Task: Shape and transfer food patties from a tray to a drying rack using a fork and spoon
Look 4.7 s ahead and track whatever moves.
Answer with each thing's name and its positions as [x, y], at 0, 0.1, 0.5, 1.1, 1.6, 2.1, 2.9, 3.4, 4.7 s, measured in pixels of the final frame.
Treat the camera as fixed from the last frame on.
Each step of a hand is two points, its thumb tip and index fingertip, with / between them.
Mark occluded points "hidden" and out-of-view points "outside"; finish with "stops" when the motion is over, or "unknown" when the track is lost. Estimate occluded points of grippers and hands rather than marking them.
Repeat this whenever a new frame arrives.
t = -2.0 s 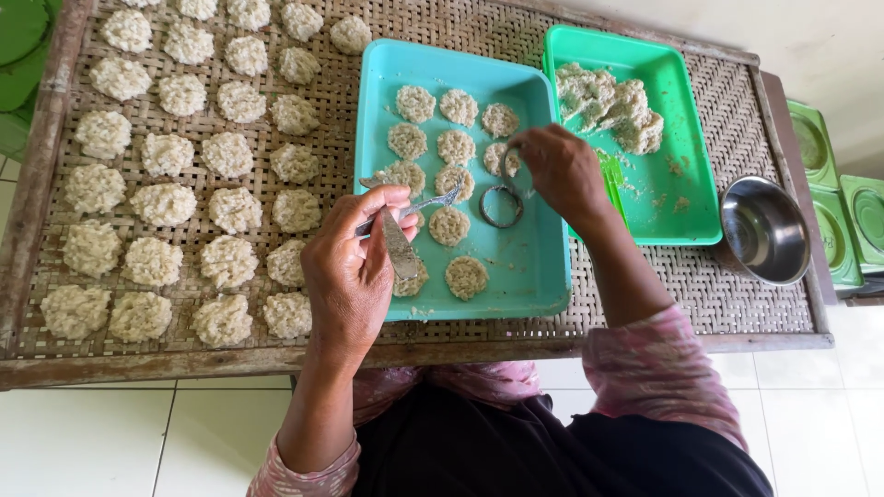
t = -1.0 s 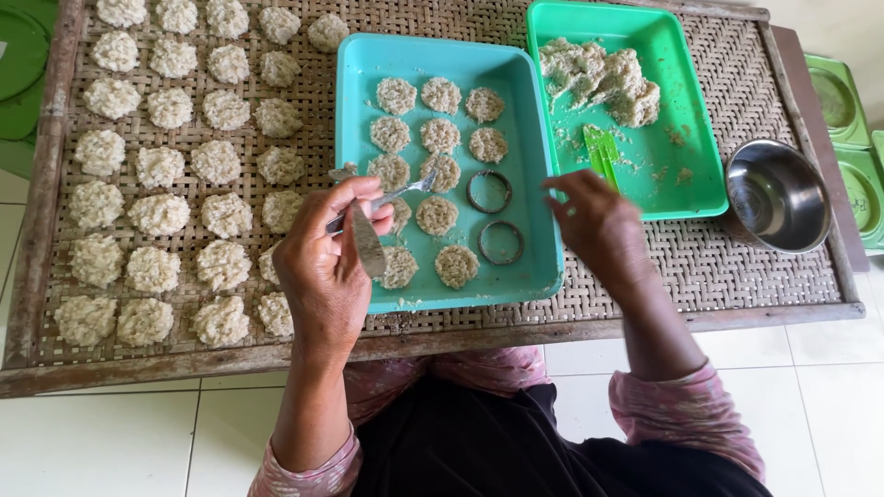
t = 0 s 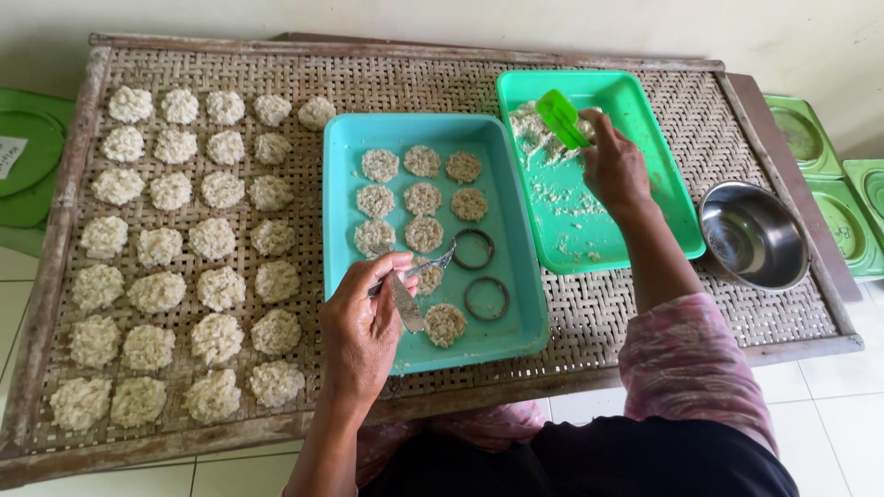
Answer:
green plastic spatula: [568, 126] [558, 120] [541, 134] [536, 140] [552, 149] [516, 245] [520, 251] [514, 250] [520, 253]
metal fork with patterned handle: [416, 271] [413, 265] [413, 259] [399, 258] [339, 192] [388, 223] [407, 233] [394, 230] [411, 234]
plain metal fork: [402, 295] [399, 290] [398, 286] [386, 281] [429, 195] [471, 193] [469, 230] [466, 219] [470, 228]
lump of rice mixture: hidden hidden hidden hidden [510, 129] [475, 241] [481, 245] stops
left hand: [391, 273]/[410, 256] [389, 271]/[407, 251] [398, 274]/[401, 246] [371, 261]/[391, 241] [364, 190]/[377, 170] [401, 219]/[411, 206] [416, 236]/[426, 225] [403, 228]/[414, 217] [421, 233]/[432, 223]
right hand: [587, 151]/[580, 112] [576, 142]/[574, 120] [553, 153]/[550, 138] [545, 150]/[543, 146] [578, 183]/[565, 155] [550, 262]/[527, 239] [554, 271]/[532, 248] [550, 275]/[528, 252] [550, 281]/[531, 250]

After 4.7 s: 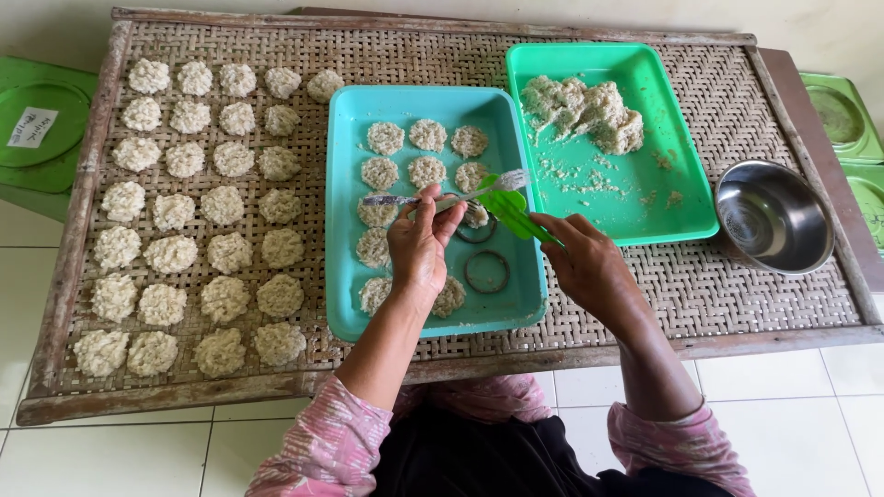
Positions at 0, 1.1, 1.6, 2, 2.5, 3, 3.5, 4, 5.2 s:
green plastic spatula: [518, 217] [599, 134] [568, 99] [557, 108] [551, 105] [564, 195] [523, 254] stops
metal fork with patterned handle: [414, 200] [382, 202] [366, 202] [358, 205] [349, 205] [326, 214] [389, 243] [411, 246] [421, 252]
plain metal fork: [472, 195] [443, 186] [436, 180] [431, 180] [428, 178] [412, 184] [476, 229] [482, 241] [488, 249]
lump of rice mixture: hidden hidden hidden hidden hidden [514, 193] [495, 263] [497, 265] [502, 266]
left hand: [423, 199]/[435, 190] [385, 199]/[397, 188] [376, 194]/[388, 184] [371, 196]/[383, 186] [364, 195]/[376, 184] [350, 206]/[362, 187] [409, 242]/[424, 226] [429, 246]/[441, 233] [435, 252]/[447, 241]
right hand: [547, 244]/[528, 213] [631, 163]/[619, 139] [585, 124]/[577, 103] [572, 129]/[564, 114] [565, 123]/[565, 111] [614, 212]/[585, 186] [568, 262]/[541, 248] [576, 269]/[545, 249] [578, 273]/[552, 252]

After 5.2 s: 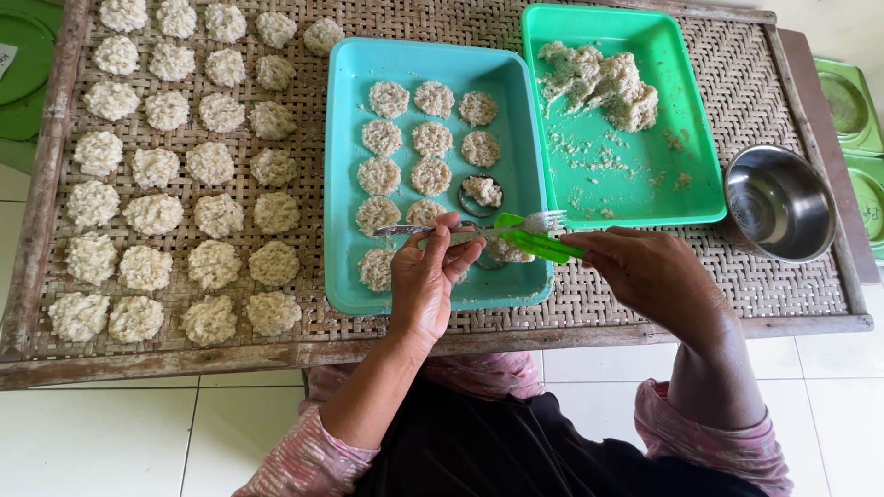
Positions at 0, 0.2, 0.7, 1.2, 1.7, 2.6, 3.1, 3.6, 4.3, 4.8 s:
green plastic spatula: [539, 242] [535, 235] [525, 230] [622, 193] stops
metal fork with patterned handle: [425, 229] [427, 228] [420, 228] [439, 218] [445, 223] [457, 231] [449, 234] [446, 231] [449, 231] [440, 221]
plain metal fork: [497, 231] [499, 232] [496, 230] [498, 228] [524, 233] [570, 242] [552, 234] [569, 231] [558, 227] [560, 234]
lump of rice mixture: [508, 248] [493, 237] stops
left hand: [441, 231]/[453, 219] [441, 228]/[455, 219] [435, 228]/[449, 220] [453, 222]/[468, 206] [505, 257]/[525, 216] [455, 231]/[465, 205] [430, 228]/[446, 207] [433, 226]/[447, 213] [432, 221]/[448, 212] [411, 218]/[426, 202]
right hand: [590, 263]/[565, 239] [582, 252]/[555, 233] [577, 258]/[561, 237] [661, 214]/[657, 212] [509, 257]/[507, 235] [602, 234]/[605, 227] [585, 227]/[590, 227] [621, 227]/[617, 221] [599, 229]/[593, 224] [601, 236]/[591, 231]

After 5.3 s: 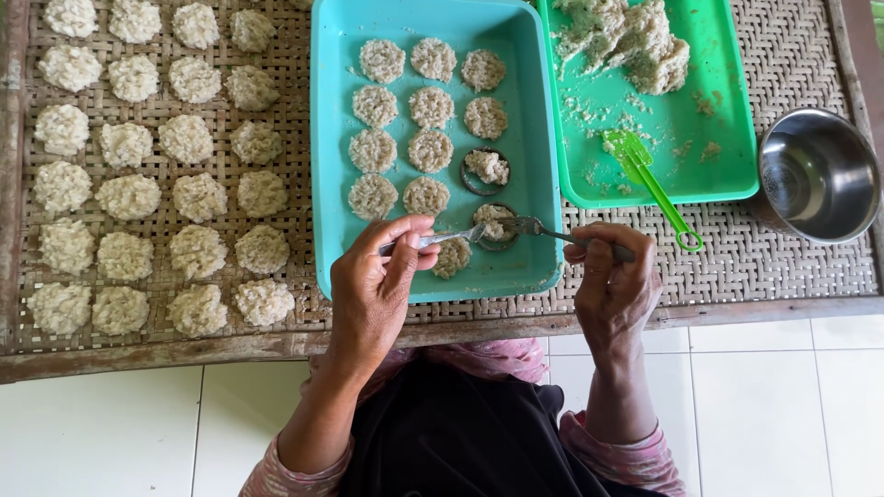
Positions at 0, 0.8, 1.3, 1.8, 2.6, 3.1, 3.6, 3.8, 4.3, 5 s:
metal fork with patterned handle: [437, 239] [421, 228] [417, 237] [411, 239] [410, 240] [414, 244] [411, 242] [413, 241] [414, 242] [440, 242]
plain metal fork: [559, 236] [552, 232] [539, 247] [541, 227] [548, 228] [531, 219] [531, 224] [552, 222] [533, 231] [577, 237]
left hand: [411, 235]/[428, 219] [390, 225]/[409, 208] [390, 235]/[407, 218] [381, 235]/[402, 220] [378, 237]/[399, 222] [385, 239]/[404, 224] [383, 238]/[402, 223] [384, 238]/[402, 220] [386, 237]/[405, 221] [416, 235]/[433, 220]
right hand: [608, 239]/[599, 232] [600, 239]/[584, 233] [579, 250]/[569, 250] [576, 236]/[565, 234] [588, 234]/[574, 230] [563, 225]/[552, 225] [567, 229]/[556, 229] [592, 228]/[582, 226] [572, 232]/[561, 233] [622, 235]/[609, 235]

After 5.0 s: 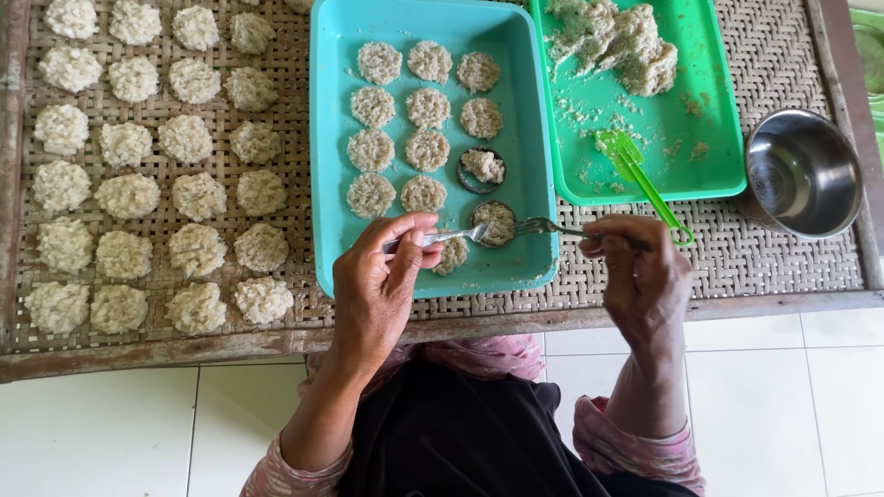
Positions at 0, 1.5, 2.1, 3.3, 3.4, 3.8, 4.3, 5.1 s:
metal fork with patterned handle: [439, 237] [435, 235] [429, 229] [432, 180] [437, 179] [447, 189] [444, 196] [425, 182]
plain metal fork: [573, 232] [573, 223] [554, 218] [576, 182] [566, 179] [543, 188] [547, 174] [556, 170]
left hand: [416, 230]/[433, 216] [412, 227]/[429, 215] [402, 223]/[419, 207] [406, 173]/[420, 156] [412, 169]/[429, 153] [421, 182]/[438, 174] [412, 189]/[431, 178] [388, 178]/[406, 165]
right hand: [617, 229]/[605, 230] [618, 221]/[605, 220] [594, 215]/[581, 215] [616, 177]/[603, 173] [598, 173]/[586, 169] [576, 181]/[559, 181] [586, 169]/[571, 167] [601, 169]/[588, 166]

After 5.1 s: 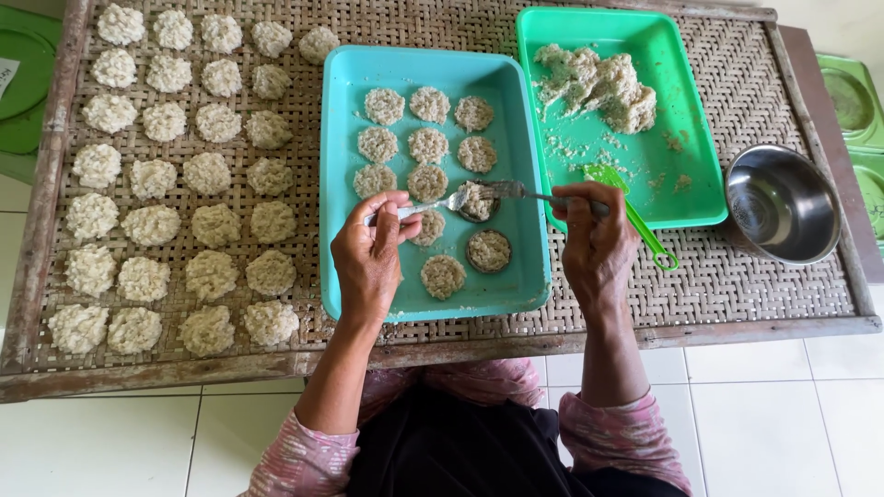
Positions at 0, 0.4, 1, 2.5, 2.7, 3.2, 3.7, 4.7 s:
metal fork with patterned handle: [421, 208] [422, 215] [407, 206] [389, 214] [402, 213] [430, 206] [434, 200] [425, 219]
plain metal fork: [539, 196] [538, 201] [527, 197] [521, 191] [523, 199] [540, 186] [533, 184] [538, 191]
left hand: [388, 205]/[404, 194] [391, 211]/[407, 201] [371, 207]/[386, 192] [358, 215]/[371, 198] [371, 214]/[385, 199] [405, 202]/[419, 190] [408, 195]/[423, 184] [394, 211]/[411, 201]
right hand: [579, 193]/[567, 191] [574, 193]/[562, 192] [570, 184]/[557, 178] [555, 173]/[544, 176] [552, 179]/[543, 182] [575, 170]/[568, 173] [564, 172]/[554, 174] [563, 184]/[554, 186]

